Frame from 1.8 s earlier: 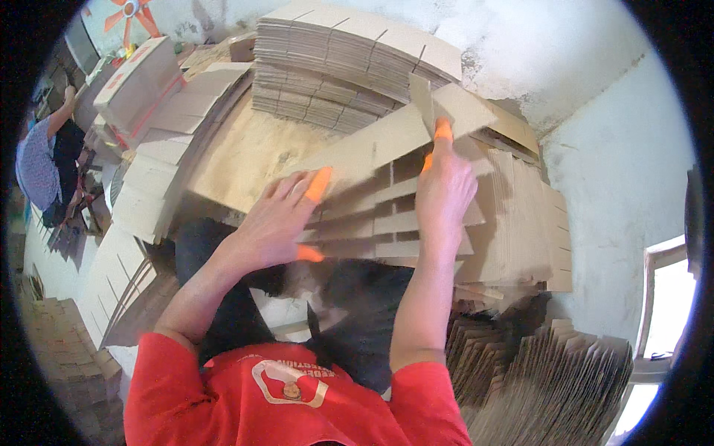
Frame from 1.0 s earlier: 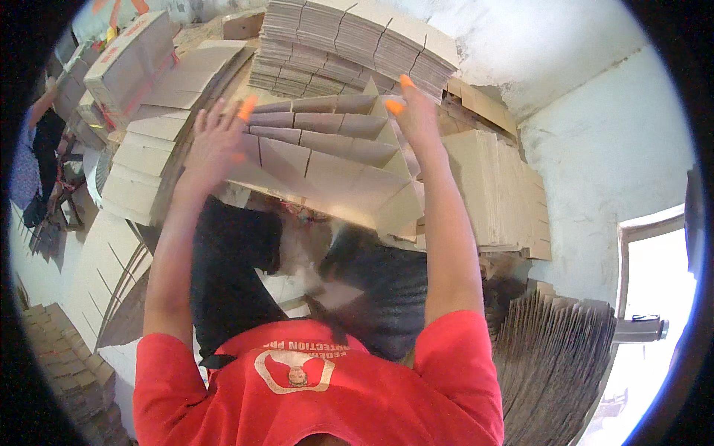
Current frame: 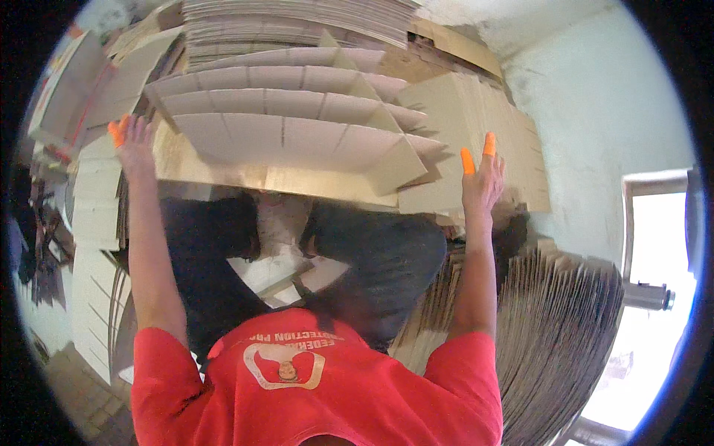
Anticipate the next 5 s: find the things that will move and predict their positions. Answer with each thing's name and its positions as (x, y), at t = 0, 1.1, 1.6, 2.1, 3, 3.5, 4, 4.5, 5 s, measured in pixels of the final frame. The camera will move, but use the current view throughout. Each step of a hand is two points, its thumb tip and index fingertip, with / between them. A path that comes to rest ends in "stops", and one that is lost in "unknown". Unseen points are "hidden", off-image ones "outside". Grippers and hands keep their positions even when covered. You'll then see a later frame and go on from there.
cardboard partition grid: (292, 117) (291, 120) (267, 119) (263, 123) (267, 125) (262, 117) (264, 117) (274, 113) (278, 111)
short slotted cardboard sheet: (437, 139) (513, 73) (400, 80) (386, 86) (371, 90) (361, 84) (340, 96) (334, 99) (331, 100)
left hand: (113, 126)/(127, 113) (286, 128)/(283, 101) (302, 139)/(301, 132) (295, 94)/(296, 84) (270, 80)/(277, 72) (270, 50)/(269, 42) (266, 53)/(267, 47) (271, 52)/(272, 44) (267, 50)/(274, 38)
right hand: (460, 156)/(482, 135) (551, 122)/(571, 103) (466, 85)/(475, 45) (450, 89)/(455, 50) (421, 118)/(439, 53) (422, 123)/(431, 61) (388, 120)/(382, 62) (370, 118)/(356, 69) (351, 124)/(343, 96)

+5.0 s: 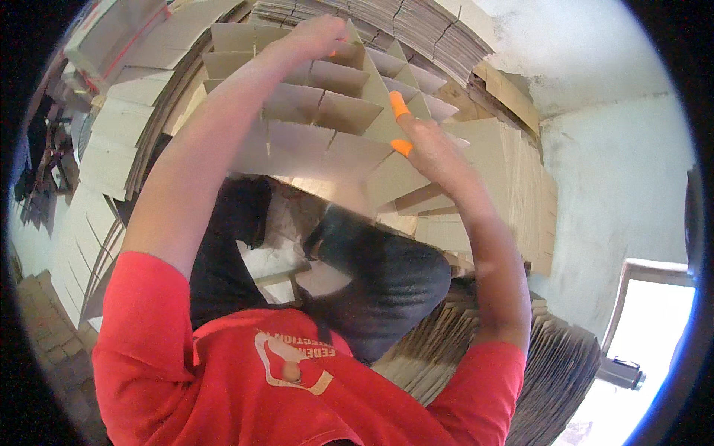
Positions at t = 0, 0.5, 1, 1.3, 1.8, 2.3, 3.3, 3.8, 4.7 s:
cardboard partition grid: (324, 109) (344, 120) (344, 120) (344, 120) (311, 110) (302, 101) (293, 93) (295, 89) (348, 118)
short slotted cardboard sheet: (385, 117) (395, 151) stops
short slotted cardboard sheet: (463, 190) (463, 190) (484, 190) (582, 167) (406, 93) (372, 74) (346, 81) (327, 94) (334, 134)
short slotted cardboard sheet: hidden hidden hidden (459, 212) (459, 212) (459, 212) (459, 212) (459, 212) (478, 187)
left hand: (330, 46)/(339, 36) (366, 70)/(382, 40) (258, 133)/(263, 103) (268, 147)/(267, 120) (299, 142)/(304, 120) (305, 130)/(302, 125) (307, 123)/(303, 127) (309, 125)/(307, 122) (265, 145)/(270, 101)
right hand: (396, 145)/(396, 116) (438, 178)/(455, 150) (505, 211)/(522, 206) (571, 213)/(594, 210) (482, 99)/(503, 56) (444, 78)/(460, 41) (408, 86)/(413, 44) (361, 111)/(367, 88) (491, 216)/(510, 205)

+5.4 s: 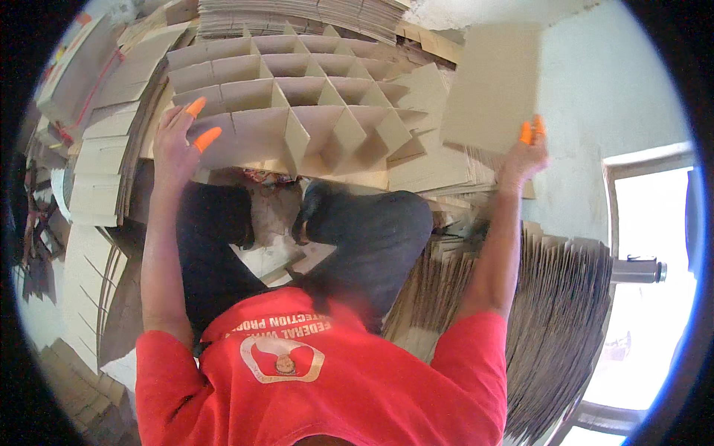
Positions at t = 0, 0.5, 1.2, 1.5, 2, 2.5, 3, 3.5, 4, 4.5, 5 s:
cardboard partition grid: (296, 100) (233, 105) (290, 146) (292, 141) (270, 100) (261, 86) (264, 101) (247, 61) (85, 110) (117, 101) (117, 101)
short slotted cardboard sheet: (493, 89) (202, 59) (148, 87) (145, 87) (177, 105) (187, 106) hidden hidden hidden hidden hidden
short slotted cardboard sheet: (430, 151) (430, 151) (430, 151) (430, 151) (430, 151) (430, 151) (430, 151) (430, 151) (412, 126) (427, 134) (371, 37)
left hand: (213, 132)/(202, 100) (216, 128)/(215, 120) (221, 124)/(219, 120) (222, 122)/(219, 119) (225, 120)/(222, 115) (216, 131)/(214, 100) (238, 96)/(260, 56) (200, 79)/(203, 60) (121, 71)/(115, 54) (242, 133)/(228, 110) (281, 59)/(292, 55)
right hand: (526, 129)/(538, 114) (344, 35)/outside (281, 43)/(278, 7) (275, 46)/(274, 9) (256, 92)/(250, 72) (248, 112)/(261, 99) (289, 128)/(292, 88) (493, 132)/(512, 128) (455, 160)/(470, 138) (474, 154)/(481, 137) (432, 99)/(441, 89)

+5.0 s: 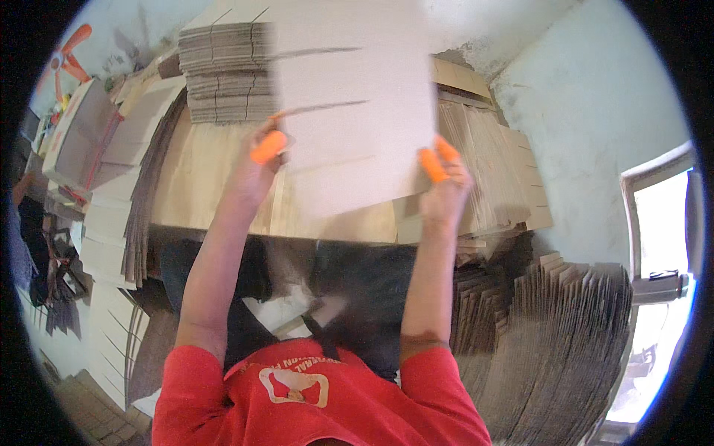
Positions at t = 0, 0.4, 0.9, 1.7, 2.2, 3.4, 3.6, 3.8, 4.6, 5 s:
short slotted cardboard sheet: (351, 100) (335, 99) (427, 107) (433, 92) (434, 79) (427, 79) (421, 82) (419, 84) (425, 78) (427, 75)
long slotted cardboard strip: (240, 13) (240, 13) (295, 16) (274, 38) (241, 61) (293, 163) (299, 149) (303, 148) (308, 153) (304, 163)
long slotted cardboard strip: hidden hidden hidden hidden hidden (290, 14) (290, 14) (289, 18) (261, 56) (257, 72)
left hand: (267, 131)/(279, 123) (264, 99)/(271, 100) (303, 38)/(308, 21) (309, 50)/(315, 38) (288, 77)/(295, 62) (338, 127)/(339, 84) (310, 40)/(318, 13) (303, 37)/(309, 26) (314, 56)/(318, 44) (306, 75)/(316, 57)
right hand: (431, 154)/(440, 139) (379, 138)/(377, 132) (452, 142)/(453, 148) (436, 138)/(434, 144) (426, 143)/(428, 146) (390, 146)/(392, 144) (395, 151)/(391, 147) (397, 149)/(393, 151) (396, 148)/(396, 154) (391, 144)/(392, 153)

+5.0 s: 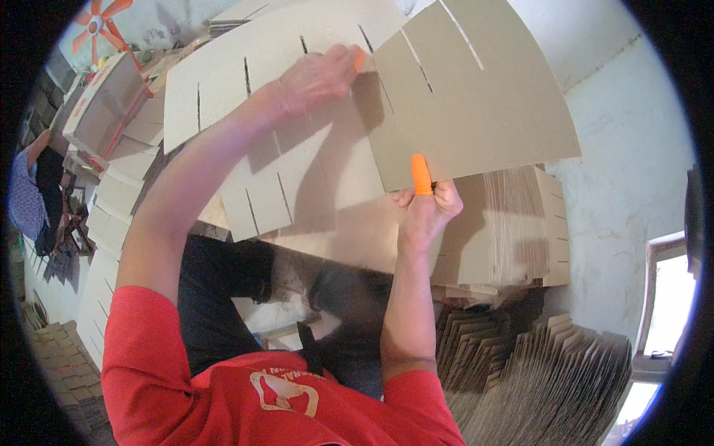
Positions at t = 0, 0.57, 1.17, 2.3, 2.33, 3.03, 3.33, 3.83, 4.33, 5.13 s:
short slotted cardboard sheet: (466, 100) (448, 113) (453, 122) (441, 112) (438, 111) (431, 127) (434, 128) (437, 122) (412, 129) (332, 179)
long slotted cardboard strip: (307, 184) (334, 253) hidden hidden hidden hidden hidden hidden hidden (240, 235)
long slotted cardboard strip: (273, 72) (285, 156) (313, 169) (305, 194) (303, 197) hidden hidden hidden hidden (232, 186)
long slotted cardboard strip: hidden (320, 19) (323, 26) (287, 94) (285, 95) (315, 157) (319, 157) (320, 168) (286, 162) (237, 155)
long slotted cardboard strip: hidden hidden hidden (317, 21) (317, 21) (323, 28) (320, 34) (319, 66) (314, 149) (239, 134)
left hand: (334, 81)/(348, 63) (357, 212)/(370, 187) (344, 40)/(353, 29) (359, 138)/(361, 122) (359, 147)/(362, 131) (356, 41)/(352, 33) (368, 30)/(366, 23) (377, 86)/(388, 74) (346, 215)/(363, 158) (197, 204)/(176, 160)
right hand: (415, 172)/(414, 182) (413, 173)/(409, 176) (409, 189)/(408, 174) (411, 175)/(410, 186) (415, 173)/(414, 184) (414, 179)/(408, 174) (413, 186)/(410, 184) (408, 180)/(414, 179) (407, 181)/(433, 129) (347, 128)/(366, 92)

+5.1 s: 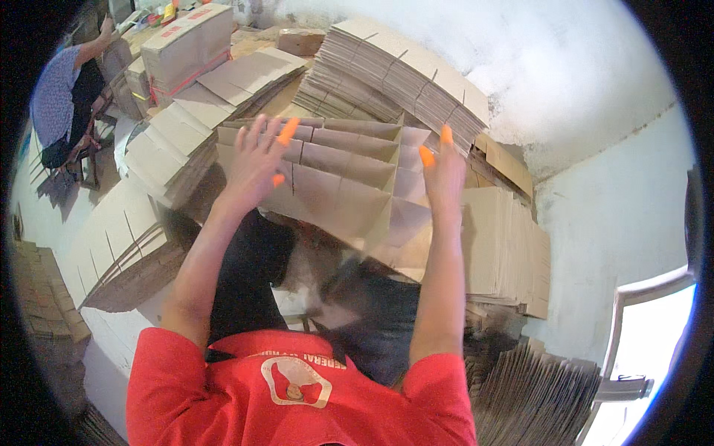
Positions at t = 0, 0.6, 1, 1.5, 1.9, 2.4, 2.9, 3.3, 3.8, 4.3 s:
short slotted cardboard sheet: (390, 190) (429, 190) (439, 197) stops
long slotted cardboard strip: (324, 206) (346, 208) (353, 201) stops
long slotted cardboard strip: (332, 164) (343, 165) stops
long slotted cardboard strip: (337, 142) (351, 145) (347, 135) stops
left hand: (282, 169)/(292, 122) (245, 138)/(249, 135) (233, 127)/(234, 121) (313, 306)/(318, 303) (311, 297)/(314, 295) (310, 308)/(314, 297) (29, 169)/(37, 147) (57, 125)/(64, 112) (109, 116)/(98, 92) (303, 328)/(316, 302)
right hand: (428, 153)/(449, 134) (441, 237)/(447, 224) (453, 235)/(465, 225) (303, 279)/(306, 280) (330, 275)/(340, 268) (323, 277)/(329, 271) (319, 273)/(321, 269) stops

